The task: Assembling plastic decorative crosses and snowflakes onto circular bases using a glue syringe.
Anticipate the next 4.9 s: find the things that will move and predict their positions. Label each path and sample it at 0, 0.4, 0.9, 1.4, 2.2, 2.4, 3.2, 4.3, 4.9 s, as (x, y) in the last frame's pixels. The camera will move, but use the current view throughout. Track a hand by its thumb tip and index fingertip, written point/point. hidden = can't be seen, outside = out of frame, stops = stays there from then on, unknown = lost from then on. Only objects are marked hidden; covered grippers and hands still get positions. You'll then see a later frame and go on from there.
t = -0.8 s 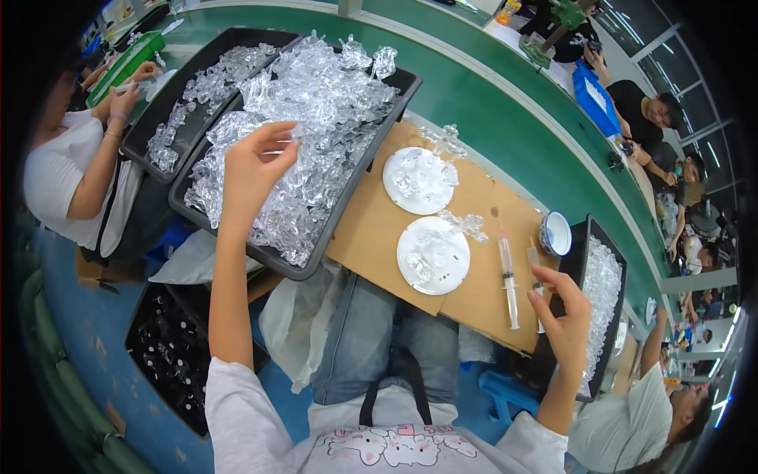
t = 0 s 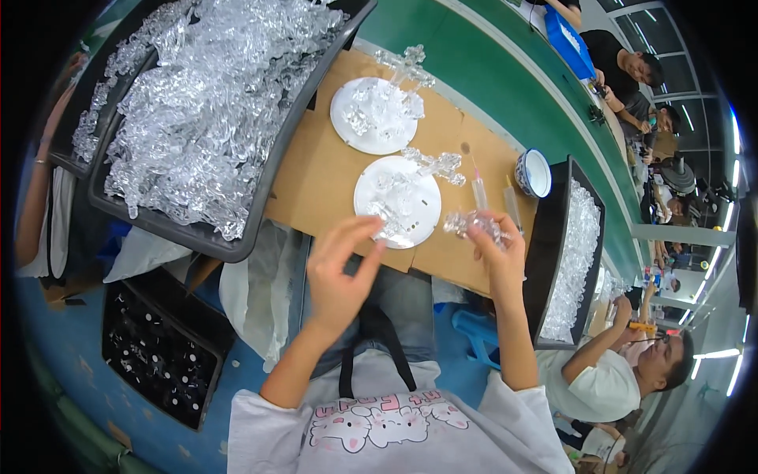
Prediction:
clear plastic figurine: (473, 225) (455, 195) (439, 195) (431, 196) (458, 169) stops
small clear plastic ornament: hidden hidden hidden hidden hidden (541, 259) (430, 252) (418, 220) (408, 219)
pink-tipped glue syringe: (481, 198) (481, 198) (481, 198) (481, 198) (481, 198) (481, 198) (481, 198) (481, 198) (472, 253)
left hand: (386, 246)/(383, 222) (376, 235)/(386, 215) (375, 235)/(389, 218) (373, 236)/(387, 218) (364, 251)/(366, 226) (359, 243)/(358, 219) (367, 253)/(380, 231) (400, 227)/(403, 225) (396, 229)/(401, 225)
right hand: (468, 231)/(473, 215) (459, 195)/(460, 186) (455, 199)/(458, 187) (440, 203)/(448, 189) (549, 259)/(556, 251) (539, 264)/(545, 258) (452, 251)/(452, 245) (433, 231)/(444, 216) (480, 283)/(487, 264)

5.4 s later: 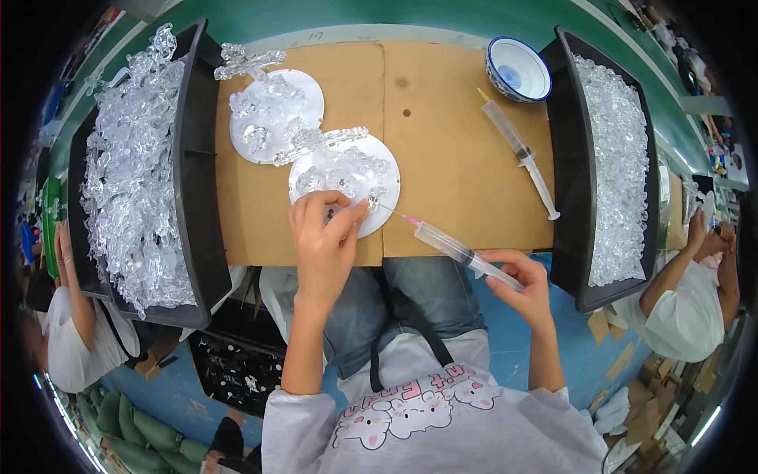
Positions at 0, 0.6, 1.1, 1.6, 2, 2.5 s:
pink-tipped glue syringe: (462, 254) (467, 254) (483, 241) (484, 241) (487, 266) (467, 242)
left hand: (360, 217)/(364, 208) (359, 212)/(360, 207) (355, 207)/(355, 197) (357, 210)/(356, 200) (353, 227)/(357, 210) (348, 202)/(347, 169)
right hand: (489, 283)/(487, 258) (502, 285)/(496, 258) (538, 270)/(522, 244) (540, 273)/(524, 244) (511, 297)/(509, 273) (496, 273)/(492, 251)

